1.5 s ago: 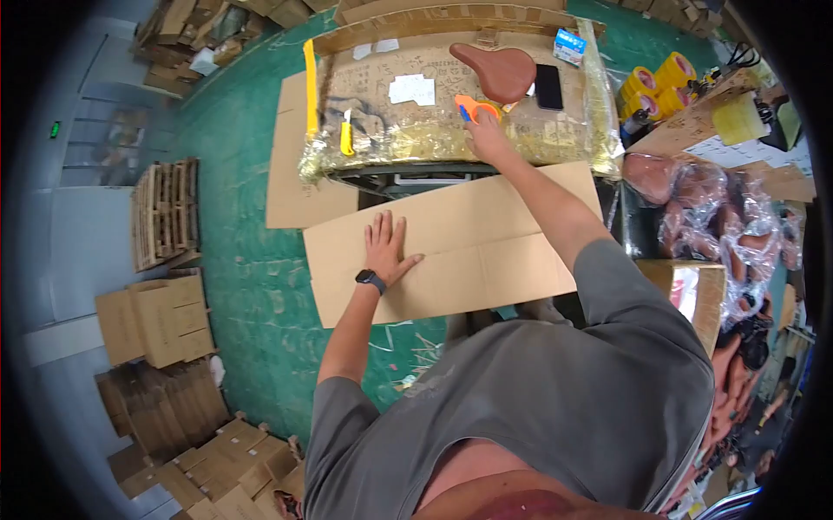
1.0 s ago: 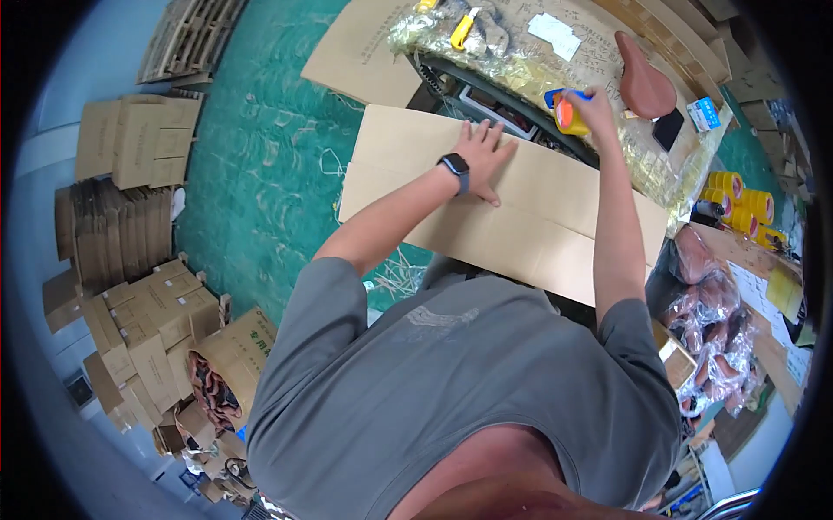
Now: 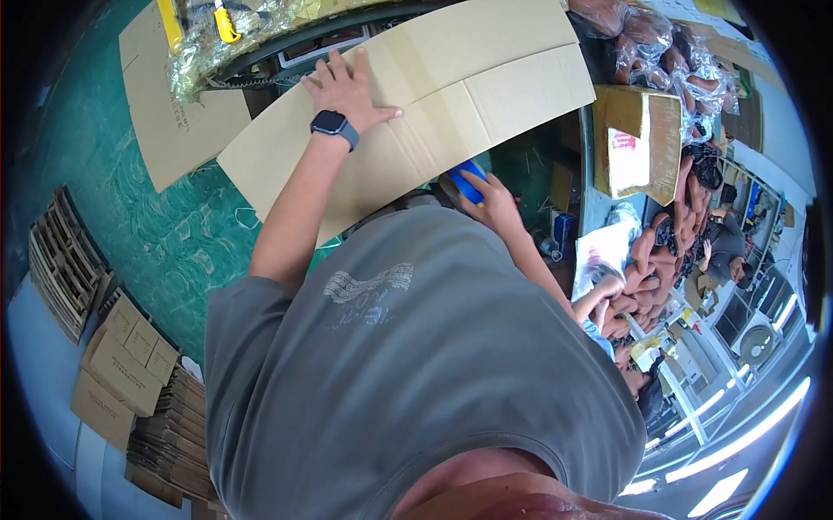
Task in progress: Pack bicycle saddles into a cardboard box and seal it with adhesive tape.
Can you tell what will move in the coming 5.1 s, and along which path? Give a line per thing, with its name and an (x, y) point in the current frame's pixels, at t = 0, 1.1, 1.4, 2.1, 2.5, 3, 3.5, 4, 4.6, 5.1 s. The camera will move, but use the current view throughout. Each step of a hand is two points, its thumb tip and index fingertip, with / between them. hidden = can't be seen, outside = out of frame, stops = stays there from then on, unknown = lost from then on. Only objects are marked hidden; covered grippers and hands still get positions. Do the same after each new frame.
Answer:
long cardboard box: (410, 114) (390, 168) (373, 106) (420, 98) (457, 92) (459, 83) (427, 87) (548, 95) (456, 44) (488, 51)
orange and blue tape dispenser: (469, 179) (436, 175) (319, 171) (564, 45) (603, 41) (542, 35) outside stops
bagged brown saddle: hidden hidden hidden hidden hidden hidden hidden hidden (706, 191) (685, 162)
left hand: (392, 108)/(357, 50) (303, 278)/(293, 236) (241, 217)/(243, 212) (241, 181)/(225, 215) (501, 47)/(456, 39) (484, 60)/(444, 49) (249, 208)/(236, 242) (164, 390)/(147, 336) (377, 113)/(406, 98) (568, 107)/(556, 104)
right hand: (465, 198)/(466, 176) (469, 189)/(435, 184) (338, 180)/(320, 172) (581, 56)/(559, 45) (622, 52)/(607, 40) (552, 46)/(541, 27) (560, 32)/(569, 37) (729, 170)/(705, 129) (644, 141)/(616, 118) (681, 151)/(683, 159)

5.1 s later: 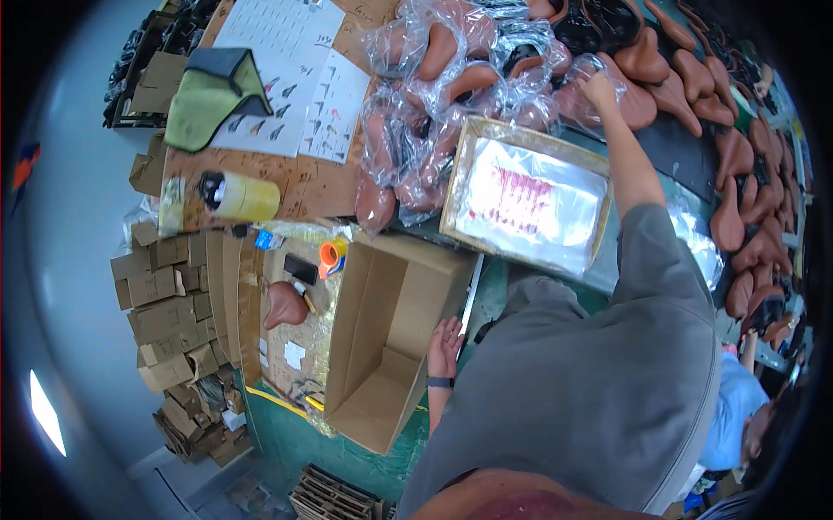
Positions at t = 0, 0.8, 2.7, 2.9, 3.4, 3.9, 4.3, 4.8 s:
bagged brown saddle: (590, 96) (457, 93) (396, 366) stops
bagged brown saddle: hidden hidden (422, 70) (459, 46) (408, 82) (333, 296) (325, 367) (416, 308)
bagged brown saddle: hidden hidden hidden hidden hidden (615, 105) (615, 95) (479, 149)
left hand: (437, 327)/(443, 316) (470, 161)/(484, 160) (382, 316)/(371, 307) (393, 198)/(371, 186) (390, 161)/(371, 156) (370, 315)/(375, 306) (370, 367)/(366, 363) (442, 321)/(444, 325)
right hand: (581, 78)/(596, 72) (543, 130)/(537, 112) (409, 108)/(420, 101) (428, 62)/(438, 67) (407, 137)/(424, 122) (581, 115)/(624, 114) (603, 113)/(600, 110) (452, 272)/(438, 245)

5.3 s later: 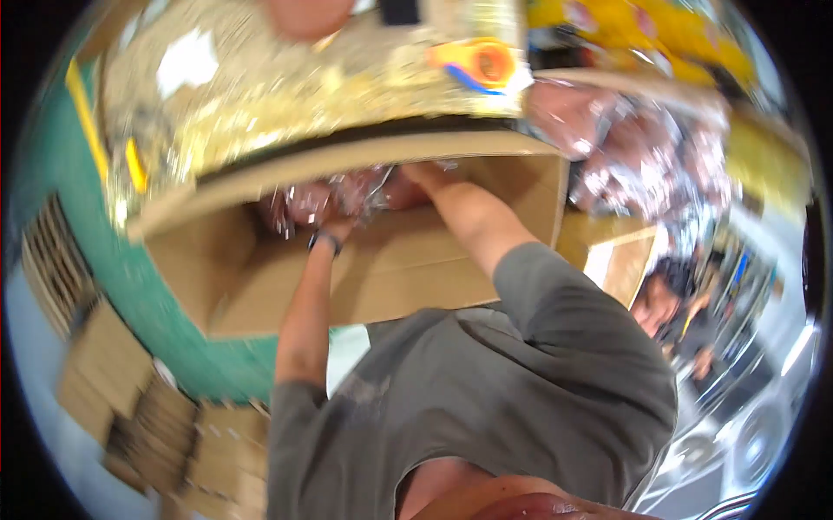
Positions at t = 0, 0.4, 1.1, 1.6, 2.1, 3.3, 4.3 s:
white foam sheet: hidden hidden hidden hidden hidden (400, 458) (465, 460)
bagged brown saddle: (354, 190) (367, 167) stops
bagged brown saddle: (404, 187) (425, 172) stops
bagged brown saddle: hidden (669, 159) (634, 208) (454, 215) (447, 162) hidden (483, 412)
bagged brown saddle: hidden (730, 178) (734, 196) (697, 169) (616, 308) (590, 305) (590, 305)
left hand: (389, 192)/(378, 169) (418, 247)/(402, 214) (615, 269)/(620, 225) (451, 293)/(439, 263) (462, 193)/(453, 184) (479, 396)/(489, 392) (454, 438)/(474, 403)
right hand: (438, 139)/(437, 130) (648, 161)/(670, 174) (718, 196)/(736, 182) (678, 191)/(674, 191) (590, 345)/(588, 333) (375, 422)/(384, 432) (455, 447)/(472, 426)

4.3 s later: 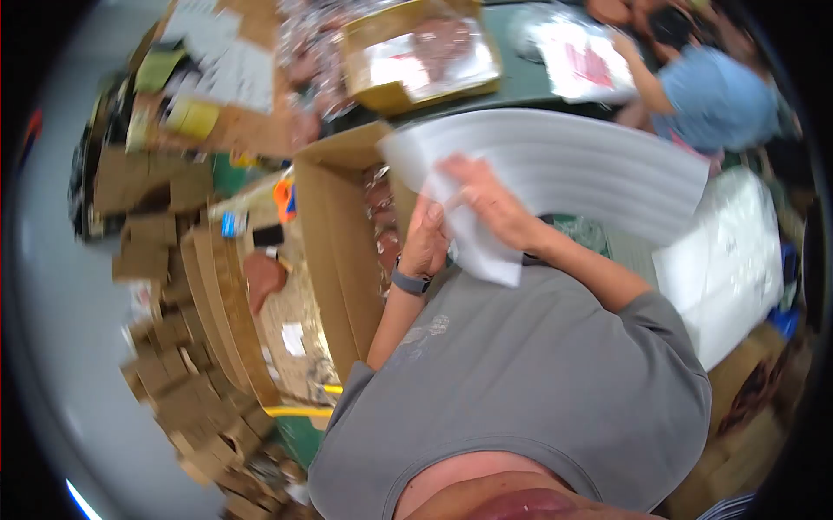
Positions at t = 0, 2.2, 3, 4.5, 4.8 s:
white foam sheet: (553, 169) (394, 214) stops
bagged brown saddle: (441, 45) (400, 323) (408, 313) hidden (403, 309)
bagged brown saddle: hidden (331, 222) (402, 283) hidden (394, 278)
bagged brown saddle: (303, 127) (303, 127) (303, 127) (363, 254) (424, 251)
bagged brown saddle: hidden hidden hidden outside (363, 131)
left hand: (436, 206)/(439, 177) (380, 348)/(380, 343) (420, 301)/(407, 309) (372, 267)/(357, 268) (396, 248)/(399, 245)
right hand: (473, 197)/(455, 177) (347, 197)/(343, 193) (303, 162)/(287, 160) outside (352, 101)/(347, 99)

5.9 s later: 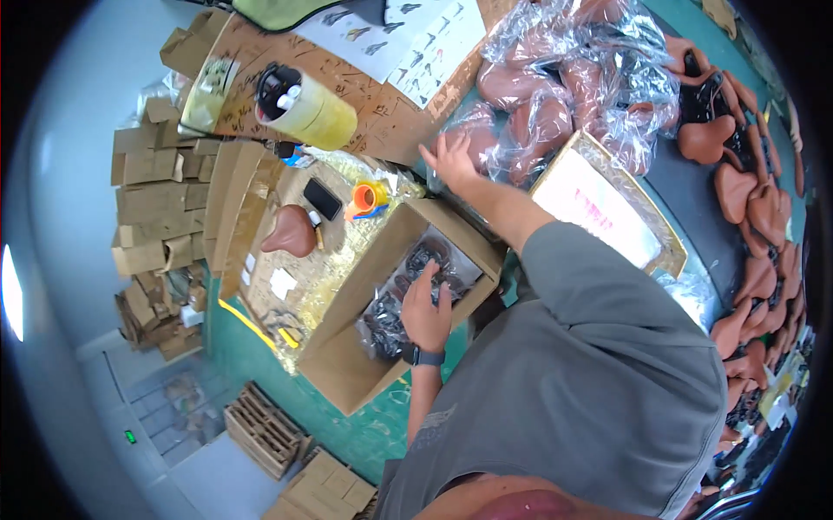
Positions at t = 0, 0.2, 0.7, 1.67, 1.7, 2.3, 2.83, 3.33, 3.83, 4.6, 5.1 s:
bagged brown saddle: (471, 138) (459, 135) (423, 298) (455, 245) (450, 251) (445, 259) stops
bagged brown saddle: (538, 133) (538, 133) (538, 133) (468, 203) (461, 205) (421, 301) (348, 384) (355, 343) (361, 330) stops
bagged brown saddle: hidden hidden hidden hidden hidden (665, 151) (679, 155) (400, 298) (394, 337) (387, 304) (387, 304)
bagged brown saddle: hidden hidden hidden hidden hidden hidden hidden hidden hidden (493, 95) (483, 161)
left hand: (444, 287)/(429, 262) (451, 264)/(419, 239) (457, 341)/(433, 322) (467, 269)/(464, 256) (462, 268)/(460, 257) (423, 328)/(431, 299) (385, 406)/(393, 387) (377, 357)/(377, 357) (386, 339)/(371, 338) (420, 211)/(398, 199) (493, 193)/(448, 172)
right hand: (443, 163)/(425, 144) (458, 131)/(439, 100) (503, 162)/(494, 157) (471, 197)/(499, 173) (468, 201)/(494, 177) (679, 148)/(679, 124) (694, 194)/(705, 171) (430, 293)/(408, 277) (377, 328)/(373, 326) (505, 128)/(523, 96) (502, 47)/(539, 65)

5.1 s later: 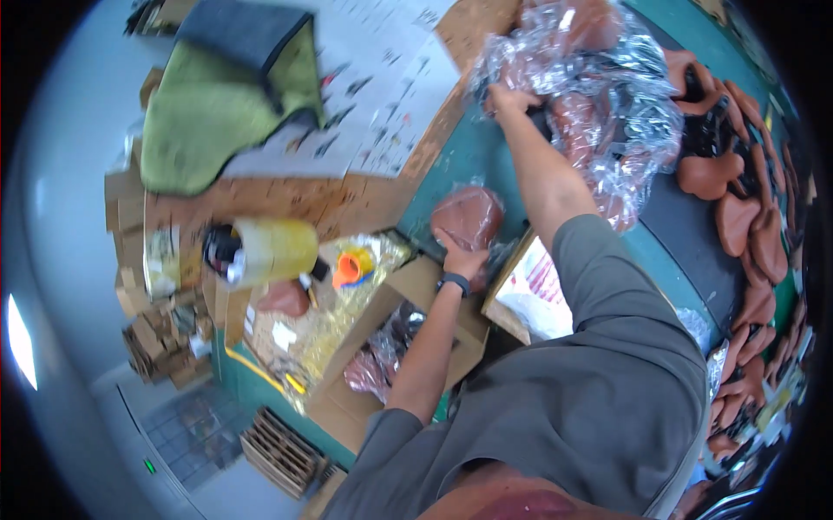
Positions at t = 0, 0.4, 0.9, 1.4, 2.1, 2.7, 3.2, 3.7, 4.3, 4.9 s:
bagged brown saddle: (466, 218) (385, 358) (404, 330) (398, 327) (384, 344) (384, 344) (384, 344) (384, 344) (384, 344) hidden
bagged brown saddle: (517, 68) (516, 226) (476, 317) (455, 323) (455, 323) (455, 323) (455, 323) (455, 323) (455, 323) hidden
bagged brown saddle: hidden hidden hidden (588, 318) (661, 211) (449, 292) (363, 363) (407, 308) (438, 288) hidden
bagged brown saddle: hidden hidden hidden hidden (627, 113) (639, 123) (659, 138) (546, 304) (462, 258) (495, 402)
left hand: (479, 253)/(431, 231) (415, 398)/(407, 362) (431, 337)/(421, 341) (420, 333)/(405, 343) (526, 260)/(514, 227) (490, 356)/(502, 324) (406, 379)/(394, 369) (456, 294)/(437, 300) (480, 279)/(481, 277) (527, 428)/(545, 412)
right hand: (480, 82)/(522, 96) (513, 304)/(483, 286) (433, 317)/(436, 314) (428, 303)/(416, 283) (664, 236)/(673, 211) (610, 139)/(661, 153) (663, 173)/(660, 169) (539, 372)/(545, 362) (493, 291)/(485, 270) (556, 469)/(556, 467)

